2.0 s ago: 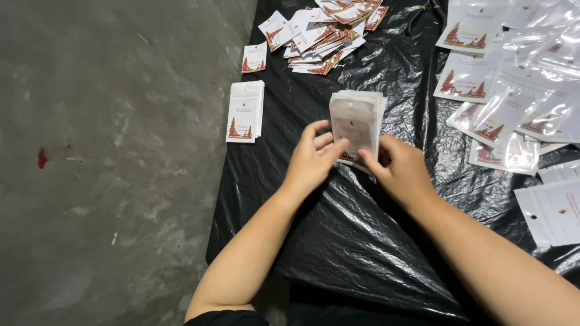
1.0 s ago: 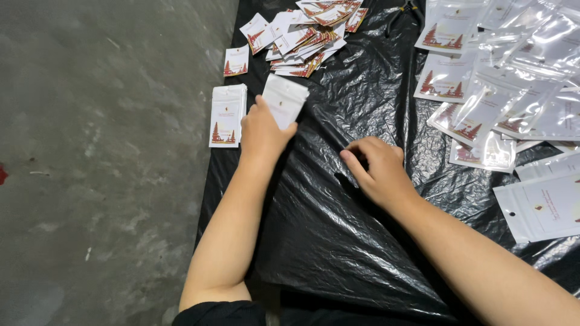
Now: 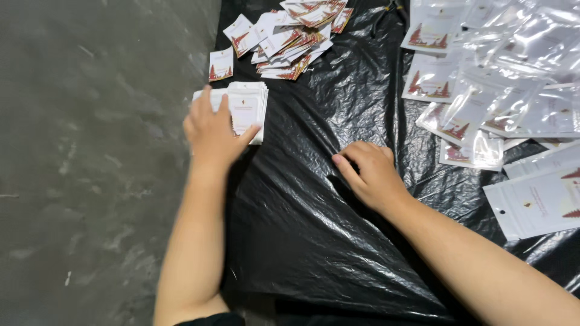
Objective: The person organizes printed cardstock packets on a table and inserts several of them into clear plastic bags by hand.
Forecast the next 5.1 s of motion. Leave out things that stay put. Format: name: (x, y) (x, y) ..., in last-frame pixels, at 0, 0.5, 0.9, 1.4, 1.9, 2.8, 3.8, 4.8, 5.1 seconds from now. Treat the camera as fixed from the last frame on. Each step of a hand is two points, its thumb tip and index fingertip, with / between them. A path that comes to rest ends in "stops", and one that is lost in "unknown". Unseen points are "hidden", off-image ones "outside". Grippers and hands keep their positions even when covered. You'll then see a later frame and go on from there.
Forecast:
white pouch with red print: (433, 119) (433, 119) (433, 119) (432, 122) (431, 125) (374, 148) (375, 153) hidden hidden
white pouch with red print: (468, 110) (468, 110) (468, 110) (468, 110) (468, 110) (468, 110) (499, 89) (369, 143) (372, 144)
left hand: (259, 129)/(224, 99) (211, 156)/(212, 114) (216, 150)/(220, 113) (376, 166)/(374, 144) (388, 150)/(399, 142) (353, 121)/(405, 133) (351, 128)/(395, 124) (348, 125)/(386, 122) (370, 133)/(399, 137)
right hand: (336, 159)/(339, 164) (337, 158)/(339, 165) (339, 159)/(341, 161) (435, 133)/(442, 103) (432, 148)/(442, 126) (364, 188)/(363, 175) (473, 99)/(474, 116) (346, 175)/(357, 175) (354, 179)/(356, 179)

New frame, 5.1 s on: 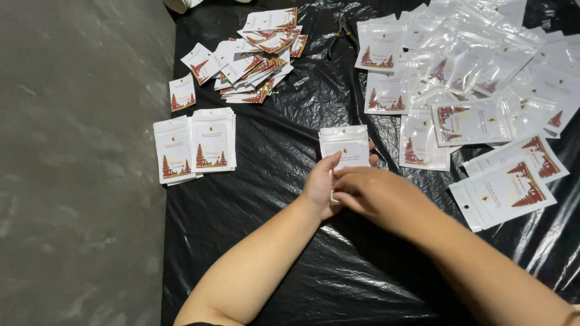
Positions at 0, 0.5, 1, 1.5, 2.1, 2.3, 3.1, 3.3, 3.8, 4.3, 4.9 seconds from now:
white pouch with red print: (345, 158) (350, 166) (350, 166) (345, 176) hidden hidden hidden hidden hidden hidden hidden
white pouch with red print: (425, 141) (423, 137) (426, 121) (361, 151) (348, 160) (346, 159) (350, 163) (350, 163) (351, 164) (353, 178) hidden
white pouch with red print: (471, 122) (471, 122) (471, 122) (471, 122) (471, 122) (471, 122) (471, 122) (474, 127) (480, 126) (369, 142) (347, 161)
left hand: (340, 148)/(366, 149) (343, 151)/(370, 145) (331, 142)/(369, 142) (330, 144)/(364, 150) (341, 146)/(368, 147) (343, 148)/(368, 145) (341, 146)/(375, 151) (344, 148)/(372, 147) (331, 143)/(367, 141) (323, 143)/(371, 147) (316, 141)/(369, 145)
right hand: (334, 194)/(336, 194) (396, 172)/(414, 150) (425, 148)/(432, 167) (365, 181)/(364, 182) (340, 199)/(339, 186) (341, 203)/(337, 184) (400, 154)/(429, 122) (418, 153)/(452, 128) (452, 144)/(451, 147) (388, 175)/(377, 155) (368, 193)/(358, 186)

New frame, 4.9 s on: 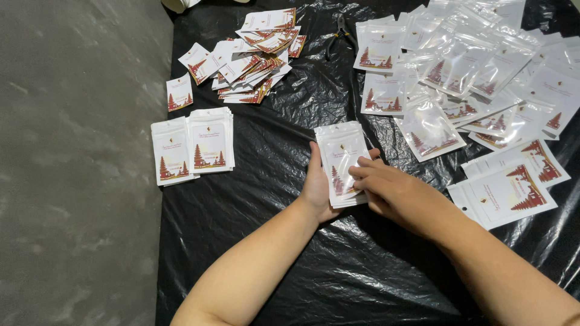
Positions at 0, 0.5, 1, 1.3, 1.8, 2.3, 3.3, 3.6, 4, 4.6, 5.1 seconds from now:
white pouch with red print: (430, 129) (430, 129) (428, 129) (421, 146) (419, 137) (354, 145) (343, 161) (347, 162) (348, 162) (348, 163) (352, 176)
white pouch with red print: hidden hidden hidden (419, 91) (419, 91) (419, 91) (418, 94) (417, 105) (415, 119) (417, 114) (353, 140)
left hand: (314, 142)/(367, 146) (338, 149)/(374, 152) (328, 143)/(369, 146) (328, 144)/(373, 149) (323, 143)/(369, 144) (316, 142)/(362, 146) (313, 138)/(361, 142) (316, 139)/(362, 143) stops
right hand: (366, 194)/(357, 188) (381, 190)/(372, 180) (456, 165)/(415, 136) (427, 183)/(416, 163) (422, 158)/(410, 151) (390, 168)/(387, 180) (397, 143)/(402, 117) (405, 144)/(410, 126) (401, 160)/(409, 140) (427, 138)/(420, 149) (389, 168)/(374, 157)

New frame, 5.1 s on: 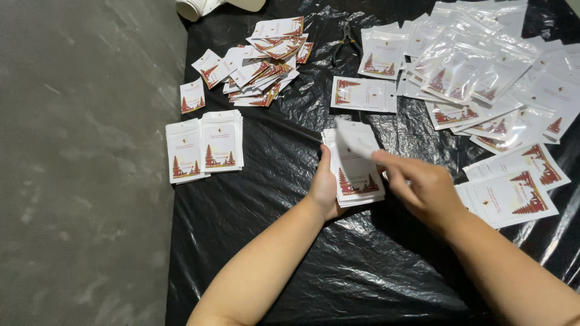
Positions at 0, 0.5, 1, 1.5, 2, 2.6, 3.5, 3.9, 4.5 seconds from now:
white pouch with red print: (357, 141) (353, 161) (358, 164) (357, 166) (357, 164) (354, 177) hidden hidden hidden
white pouch with red print: (466, 112) (466, 112) (473, 113) (454, 129) (441, 131) (442, 121) (340, 178) stops
thick stack of white printed pouches: (354, 167) (350, 167) (356, 169) (356, 170) (356, 169) (353, 181) (341, 188) stops
left hand: (322, 145)/(367, 149) (348, 147)/(377, 160) (354, 160)/(379, 159) (354, 159)/(378, 158) (354, 156)/(378, 156) (339, 158)/(373, 165) (310, 167)/(350, 167) (321, 173)/(360, 171) (334, 177)/(358, 175)
right hand: (391, 168)/(377, 158) (365, 199)/(357, 183) (432, 150)/(441, 117) (429, 155)/(429, 137) (426, 143)/(420, 140) (447, 130)/(444, 127) (357, 206)/(348, 198) (350, 216)/(344, 211) (373, 158)/(378, 128)

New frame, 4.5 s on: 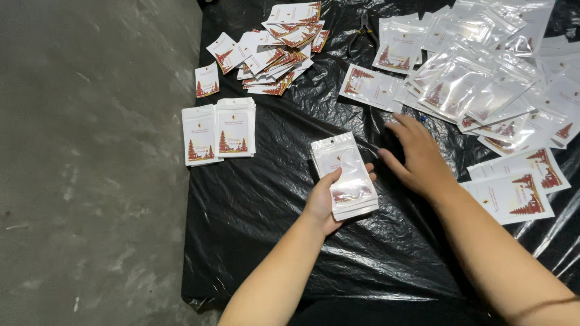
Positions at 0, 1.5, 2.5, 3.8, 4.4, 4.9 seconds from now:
white pouch with red print: (372, 88) (404, 135) (362, 159) (351, 179) (352, 180) hidden
white pouch with red print: (449, 85) (449, 85) (449, 85) (460, 91) (473, 86) (343, 170)
left hand: (341, 168)/(364, 167) (332, 163)/(366, 168) (348, 172)/(363, 169) (349, 189)/(366, 165) (340, 165)/(368, 165) (316, 161)/(363, 163)
right hand: (380, 152)/(387, 123) (402, 160)/(398, 146) (390, 170)/(387, 177) (451, 130)/(458, 117) (473, 115)/(471, 111) (365, 196)/(365, 195)

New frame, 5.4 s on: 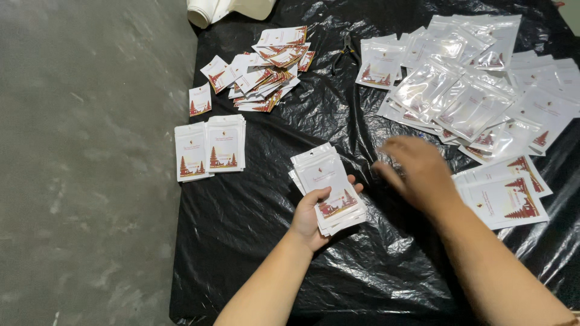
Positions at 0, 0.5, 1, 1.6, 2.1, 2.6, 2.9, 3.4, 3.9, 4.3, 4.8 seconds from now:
white pouch with red print: (471, 108) (471, 113) (479, 98) (319, 183) hidden hidden hidden hidden hidden hidden hidden
thick stack of white printed pouches: (328, 190) (331, 192) (333, 193) (321, 187) (356, 192) (341, 184) (328, 173) (329, 172) (327, 174) (315, 165) (267, 133)
left hand: (330, 188)/(349, 177) (333, 192)/(349, 177) (324, 178)/(350, 176) (299, 173)/(345, 174) (357, 212)/(348, 177) (353, 201)/(311, 162) (339, 199)/(306, 175) (323, 192)/(304, 169) (357, 185)/(303, 157) (344, 175)/(302, 150) (282, 145)/(248, 125)
right hand: (378, 163)/(378, 153) (470, 156)/(450, 144) (499, 117)/(498, 112) (350, 208)/(342, 200) (366, 202)/(359, 155) (353, 200)/(352, 150) (343, 199)/(344, 153) (352, 178)/(347, 162) (351, 189)/(345, 173) (350, 201)/(333, 175) (346, 207)/(324, 195)

